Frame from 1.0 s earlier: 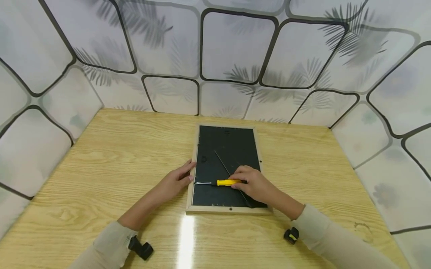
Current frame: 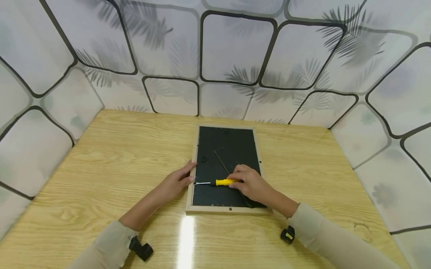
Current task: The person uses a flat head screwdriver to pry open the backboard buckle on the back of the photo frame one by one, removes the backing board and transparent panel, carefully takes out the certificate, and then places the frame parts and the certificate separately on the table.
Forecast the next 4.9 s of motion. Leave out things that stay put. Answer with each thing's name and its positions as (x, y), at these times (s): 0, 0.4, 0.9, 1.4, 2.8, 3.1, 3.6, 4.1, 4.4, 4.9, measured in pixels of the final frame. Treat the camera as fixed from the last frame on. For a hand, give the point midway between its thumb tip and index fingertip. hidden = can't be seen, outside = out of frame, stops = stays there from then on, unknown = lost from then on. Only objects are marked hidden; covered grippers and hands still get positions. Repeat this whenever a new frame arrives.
yellow-handled flat head screwdriver: (221, 182) (221, 182) (216, 178) (212, 174) (190, 169) (198, 169) (215, 173) (225, 170) (229, 166) (234, 160)
right hand: (227, 184) (228, 183) (222, 179) (215, 174) (189, 172) (197, 172) (219, 171) (231, 169) (236, 166) (239, 159)

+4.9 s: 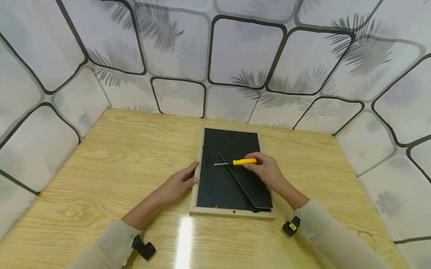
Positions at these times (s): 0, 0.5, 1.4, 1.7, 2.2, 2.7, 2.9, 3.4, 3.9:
yellow-handled flat head screwdriver: (238, 162) (238, 155) (229, 146) stops
right hand: (244, 162) (243, 155) (233, 146) (232, 145) (231, 146) stops

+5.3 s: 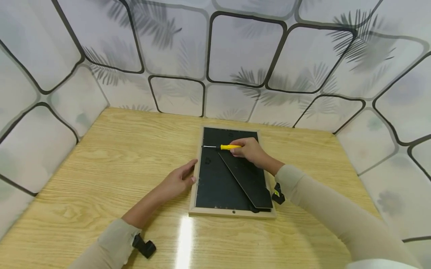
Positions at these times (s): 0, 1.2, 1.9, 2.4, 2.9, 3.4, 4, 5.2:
yellow-handled flat head screwdriver: (226, 147) (225, 143) (222, 142) (219, 138) (216, 135) (209, 132) (202, 129) (214, 133)
right hand: (230, 148) (227, 144) (225, 142) (221, 138) (216, 136) (208, 133) (201, 130) (213, 132)

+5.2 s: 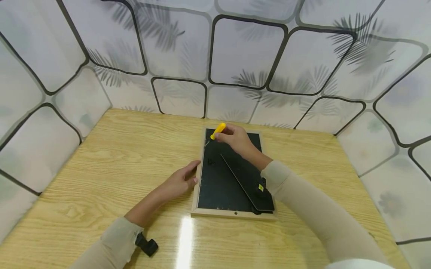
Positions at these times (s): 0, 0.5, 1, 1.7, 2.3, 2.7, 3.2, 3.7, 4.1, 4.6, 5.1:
yellow-handled flat head screwdriver: (215, 134) (225, 141) (237, 150) (246, 152) (250, 160) (253, 163) (260, 149) (263, 147) (267, 154) (267, 167) (271, 153)
right hand: (214, 133) (228, 140) (241, 149) (249, 152) (253, 161) (257, 163) (264, 149) (266, 148) (271, 154) (271, 167) (275, 155)

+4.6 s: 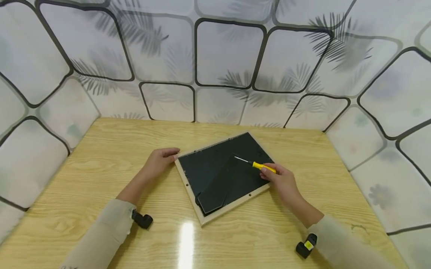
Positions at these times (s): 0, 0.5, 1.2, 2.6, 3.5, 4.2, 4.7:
yellow-handled flat head screwdriver: (258, 166) (261, 152) (264, 151) (265, 166) (223, 153) (208, 154) (208, 155)
left hand: (179, 152) (175, 149) (179, 162) (183, 152) (182, 156) stops
right hand: (262, 166) (266, 153) (268, 151) (269, 168) (228, 153) (212, 154) (211, 156)

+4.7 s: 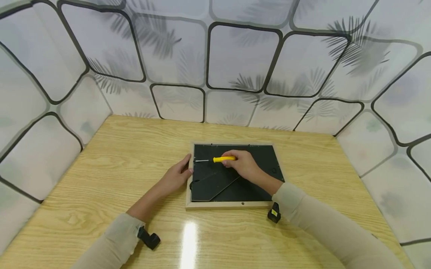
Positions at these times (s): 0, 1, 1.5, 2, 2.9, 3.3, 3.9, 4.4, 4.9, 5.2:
yellow-handled flat head screwdriver: (218, 159) (217, 160) (216, 158) (212, 153) (202, 148) (195, 144) (193, 144) (199, 147) (208, 149) (214, 150)
right hand: (222, 160) (220, 160) (219, 158) (214, 153) (201, 149) (192, 146) (191, 146) (197, 149) (210, 148) (217, 148)

